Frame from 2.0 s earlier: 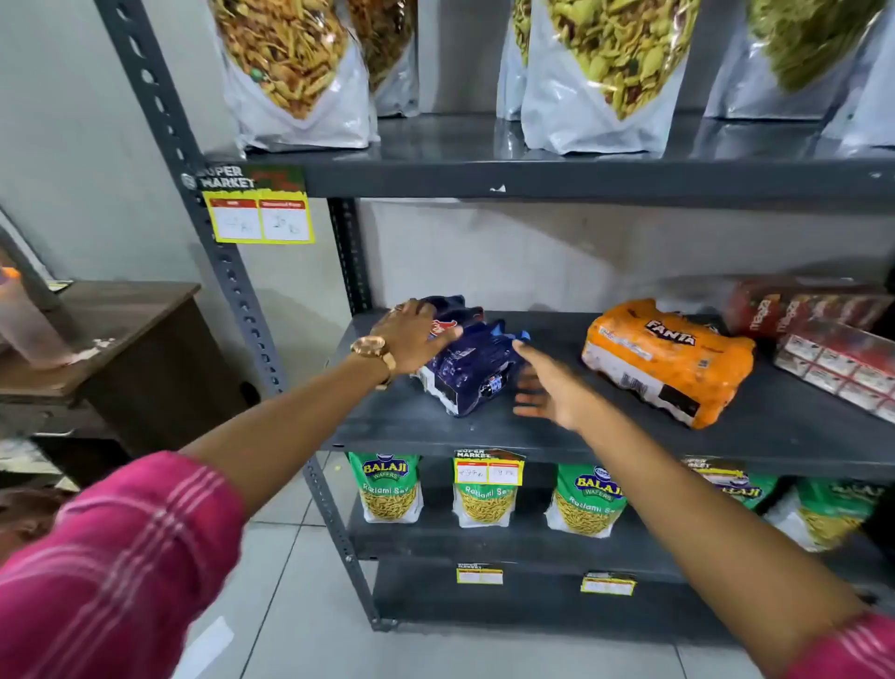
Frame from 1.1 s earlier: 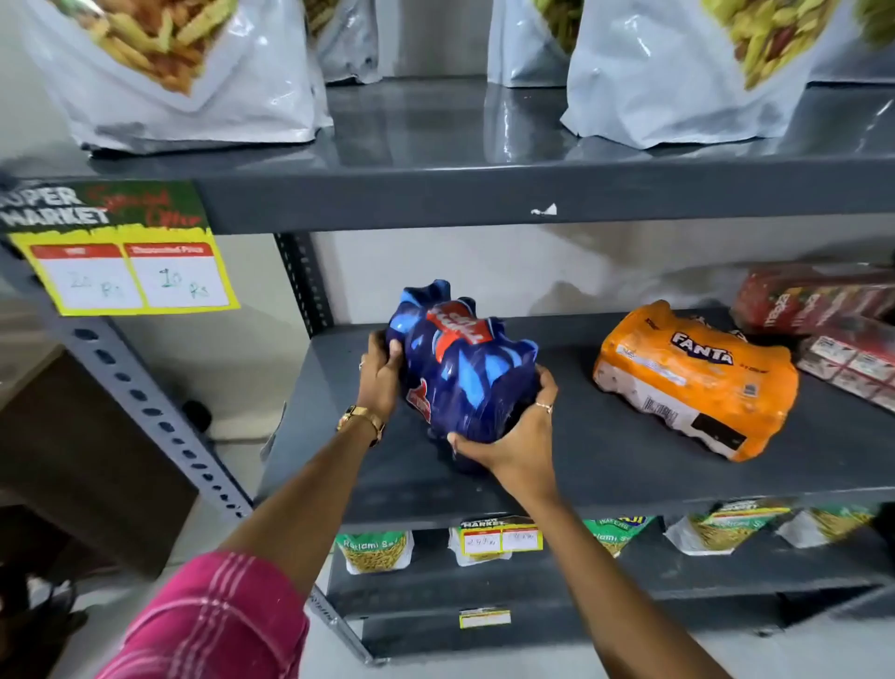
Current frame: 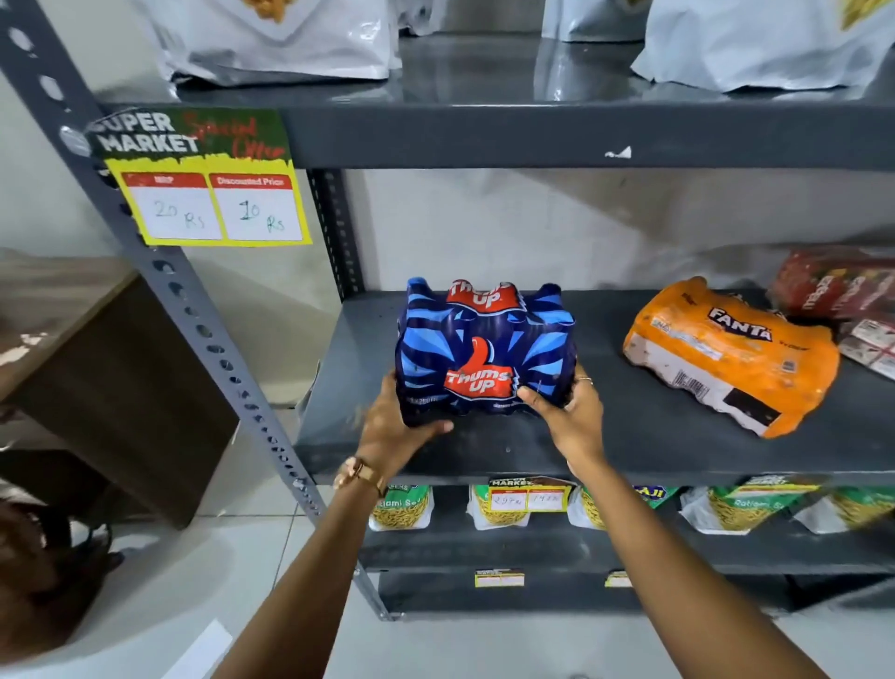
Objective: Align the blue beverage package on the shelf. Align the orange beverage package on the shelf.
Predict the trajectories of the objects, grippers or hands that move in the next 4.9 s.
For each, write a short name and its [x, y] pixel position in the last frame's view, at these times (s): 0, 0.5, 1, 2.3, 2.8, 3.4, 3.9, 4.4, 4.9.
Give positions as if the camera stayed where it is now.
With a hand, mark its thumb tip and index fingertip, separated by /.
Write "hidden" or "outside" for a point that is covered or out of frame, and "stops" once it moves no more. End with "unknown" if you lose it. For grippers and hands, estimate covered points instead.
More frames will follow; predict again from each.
blue Thums Up bottle pack: [484, 353] [482, 384] [471, 386] [462, 397] stops
orange Fanta bottle pack: [730, 356] [730, 356] [730, 356] [730, 356] [761, 337] [769, 343] [746, 350] [747, 398] [750, 395]
left hand: [457, 425]/[410, 373] [428, 453]/[392, 411] [424, 449]/[391, 409] [767, 370]/[735, 341] [712, 289]/[664, 307] [759, 256]/[720, 290] [745, 419]/[690, 393] [712, 480]/[682, 439] [708, 479]/[678, 438]
right hand: [514, 390]/[546, 365] [527, 457]/[557, 411] [530, 453]/[555, 403] [828, 360]/[807, 391] [823, 366]/[815, 352] [819, 421]/[828, 385] [807, 382]/[788, 367] [824, 479]/[824, 435] [829, 475]/[823, 432]

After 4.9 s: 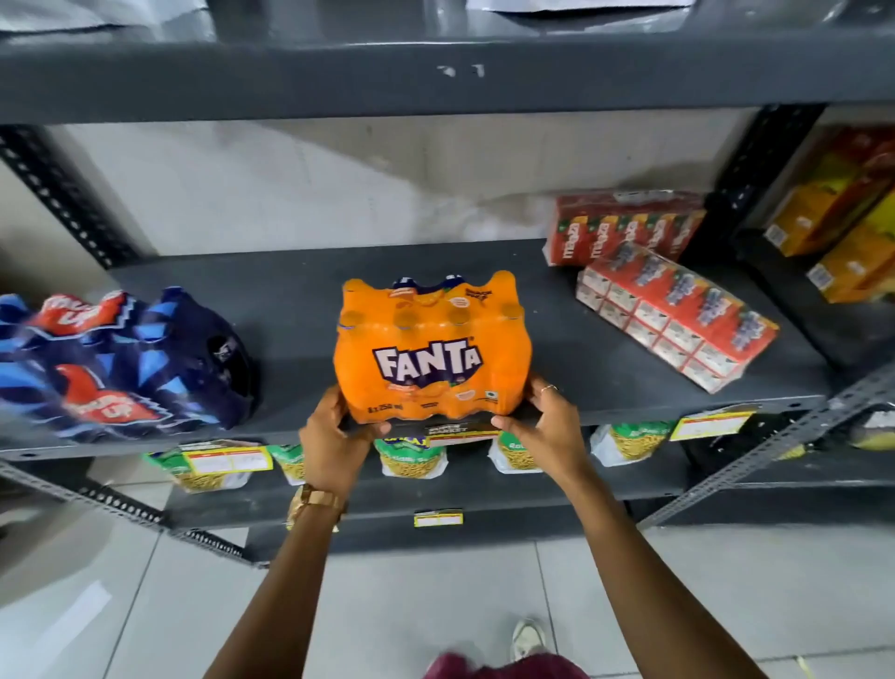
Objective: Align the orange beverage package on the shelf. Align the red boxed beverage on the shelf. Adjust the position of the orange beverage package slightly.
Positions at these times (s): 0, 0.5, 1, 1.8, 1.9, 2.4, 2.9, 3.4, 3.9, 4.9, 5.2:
red Maaza carton pack: [675, 315] [675, 315] [642, 318] [622, 324] [631, 320] [617, 333] [612, 367] [598, 375] [594, 377] [710, 353] [710, 353]
left hand: [387, 432]/[362, 395] [667, 354]/[687, 302] [659, 240]/[613, 257] [743, 301]/[717, 262] [740, 298]/[709, 252] [692, 390]/[633, 338] [637, 405]/[611, 379] [626, 413]/[595, 390] [619, 410]/[612, 387] [424, 412]/[320, 355] [388, 419]/[354, 391]
right hand: [489, 422]/[508, 381] [768, 333]/[749, 360] [727, 331]/[721, 333] [736, 392]/[751, 350] [748, 357]/[779, 319] [756, 347]/[747, 335] [767, 404]/[777, 377] [761, 408]/[773, 388] [771, 405]/[766, 394] [489, 430]/[521, 378] [481, 418]/[511, 389]

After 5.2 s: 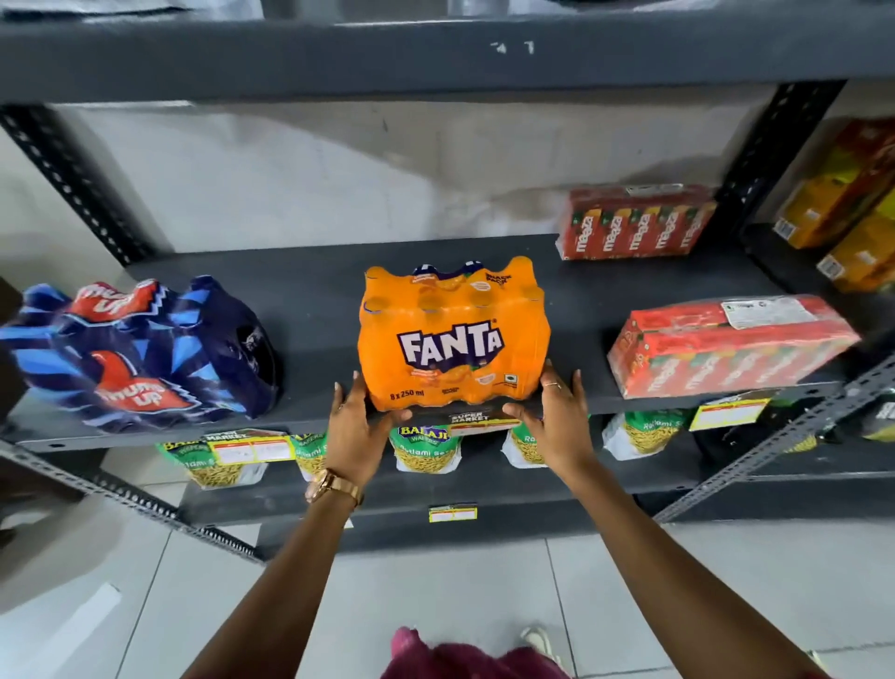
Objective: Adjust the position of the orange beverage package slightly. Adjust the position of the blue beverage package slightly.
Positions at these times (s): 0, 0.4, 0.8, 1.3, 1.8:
blue Thums Up bottle pack: [145, 356] [145, 356] [145, 356] [145, 356] [227, 346]
left hand: [409, 407]/[375, 381] [410, 408]/[386, 399] [411, 417]/[350, 374] [130, 432]/[39, 404] [116, 428]/[79, 389]
right hand: [500, 406]/[528, 378] [503, 402]/[526, 380] [513, 400]/[555, 359] [222, 444]/[291, 381] [214, 422]/[281, 396]

